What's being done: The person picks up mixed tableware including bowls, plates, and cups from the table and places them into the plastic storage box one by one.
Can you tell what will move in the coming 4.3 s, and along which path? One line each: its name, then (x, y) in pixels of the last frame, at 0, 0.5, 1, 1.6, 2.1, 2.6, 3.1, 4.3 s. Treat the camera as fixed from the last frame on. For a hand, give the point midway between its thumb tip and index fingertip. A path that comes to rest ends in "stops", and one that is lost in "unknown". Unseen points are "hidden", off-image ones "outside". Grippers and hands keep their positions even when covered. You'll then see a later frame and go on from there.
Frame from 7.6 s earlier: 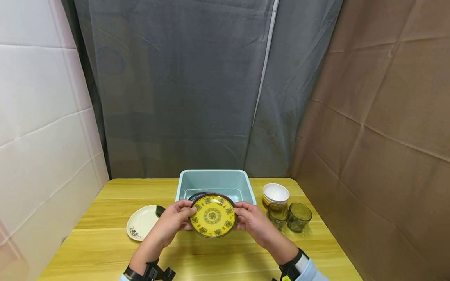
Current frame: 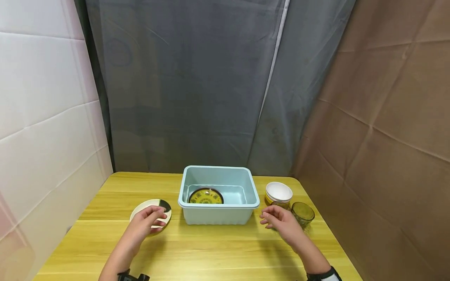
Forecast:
cream plate with dark green patch: (149, 208) (149, 208) (149, 208) (149, 208) (155, 215) (152, 212) (147, 200) (186, 203)
left hand: (170, 210) (171, 214) (146, 207) (137, 218) (137, 220) (134, 213) (127, 203) (168, 201)
right hand: (267, 213) (267, 220) (265, 225) (262, 230) (262, 231) (263, 230) (268, 224) (261, 217)

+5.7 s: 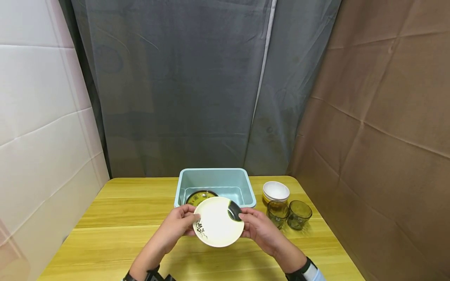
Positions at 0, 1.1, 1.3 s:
cream plate with dark green patch: (219, 222) (223, 212) (226, 202)
left hand: (206, 214) (185, 207) (177, 209)
right hand: (240, 215) (246, 207) (247, 199)

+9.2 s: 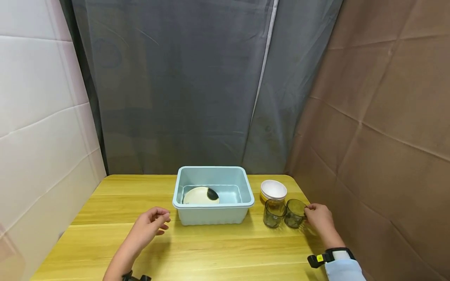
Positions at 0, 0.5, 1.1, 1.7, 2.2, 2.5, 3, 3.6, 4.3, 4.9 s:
smoky green glass cup: (295, 214) (298, 215) (304, 217) (302, 220) (291, 223) (279, 225) (260, 225) (239, 227) (218, 233) (210, 232)
left hand: (174, 214) (173, 214) (172, 214) (171, 213) (171, 214) (172, 214) (176, 215) (184, 216) (197, 218) (205, 221)
right hand: (312, 208) (314, 209) (318, 209) (312, 207) (300, 206) (289, 209) (269, 210) (246, 214) (228, 218) (221, 221)

